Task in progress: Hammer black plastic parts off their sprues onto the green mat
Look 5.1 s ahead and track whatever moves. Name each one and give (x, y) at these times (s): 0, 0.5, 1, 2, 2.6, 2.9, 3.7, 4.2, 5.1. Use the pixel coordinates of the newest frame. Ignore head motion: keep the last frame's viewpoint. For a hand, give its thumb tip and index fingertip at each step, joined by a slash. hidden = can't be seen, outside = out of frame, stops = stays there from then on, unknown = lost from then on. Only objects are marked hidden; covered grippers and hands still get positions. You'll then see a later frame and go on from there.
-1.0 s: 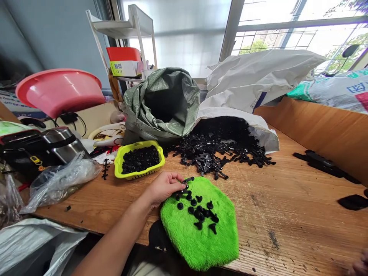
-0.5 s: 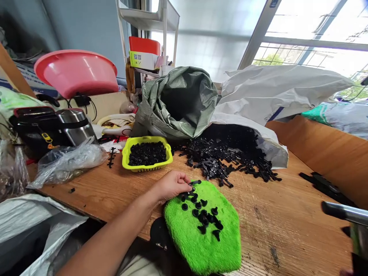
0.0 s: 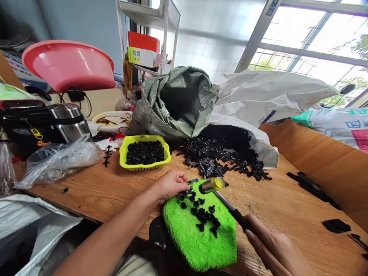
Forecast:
small hammer with yellow-tipped head and black grip: (236, 213) (232, 211) (233, 217) (230, 216) (229, 215) (229, 215) (226, 213) (242, 207) (240, 207)
right hand: (253, 236)/(240, 232) (244, 227)/(237, 227) (244, 233)/(236, 236) (243, 234)/(232, 228) (242, 234)/(231, 224) (244, 236)/(232, 231) (239, 226)/(237, 232) (249, 223)/(243, 228) (254, 224)/(245, 229)

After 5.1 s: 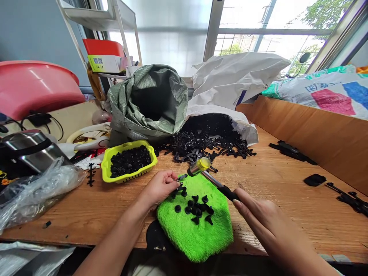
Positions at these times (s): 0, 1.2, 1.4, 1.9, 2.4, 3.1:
small hammer with yellow-tipped head and black grip: (224, 189) hidden hidden hidden (245, 212) (232, 218)
black branched plastic sprue: (179, 186) (170, 181) (170, 196) (170, 200) stops
left hand: (183, 185)/(177, 185) (175, 181)/(168, 175) (176, 197)/(165, 188) stops

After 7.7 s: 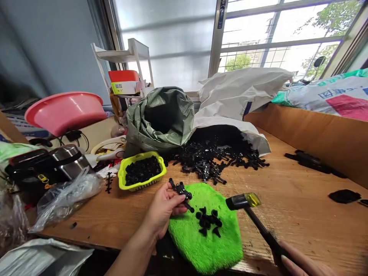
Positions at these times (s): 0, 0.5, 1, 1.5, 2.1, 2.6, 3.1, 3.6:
small hammer with yellow-tipped head and black grip: hidden hidden (251, 235) (242, 219) (246, 225) (250, 231) (248, 231) (234, 223)
black branched plastic sprue: (181, 193) (189, 196) stops
left hand: (189, 195)/(180, 189) (197, 198)/(187, 192) (197, 199)/(186, 194) (198, 199)/(185, 194) (193, 196)/(184, 194) stops

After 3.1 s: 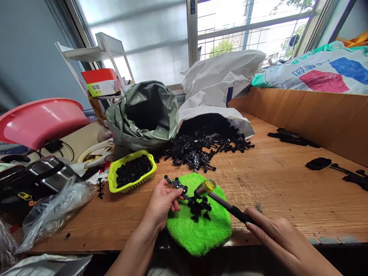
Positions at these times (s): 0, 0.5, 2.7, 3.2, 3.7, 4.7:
small hammer with yellow-tipped head and black grip: (233, 209) (220, 205) hidden (261, 179) (269, 181) (267, 181)
black branched plastic sprue: (177, 187) (177, 187) (115, 228) hidden hidden hidden
left hand: (184, 188)/(174, 187) (183, 188)/(174, 187) (110, 235)/(113, 212) unknown
right hand: (256, 224)/(250, 231) (239, 215)/(234, 213) unknown

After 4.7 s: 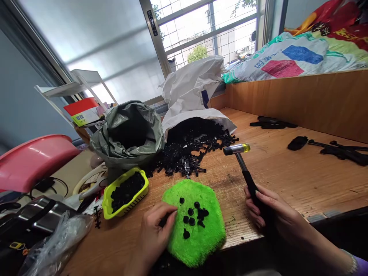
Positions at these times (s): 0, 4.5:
small hammer with yellow-tipped head and black grip: (247, 174) (198, 197)
left hand: (177, 216)/(181, 214) (167, 207)/(164, 207)
right hand: (255, 191)/(249, 197) (213, 197)/(214, 202)

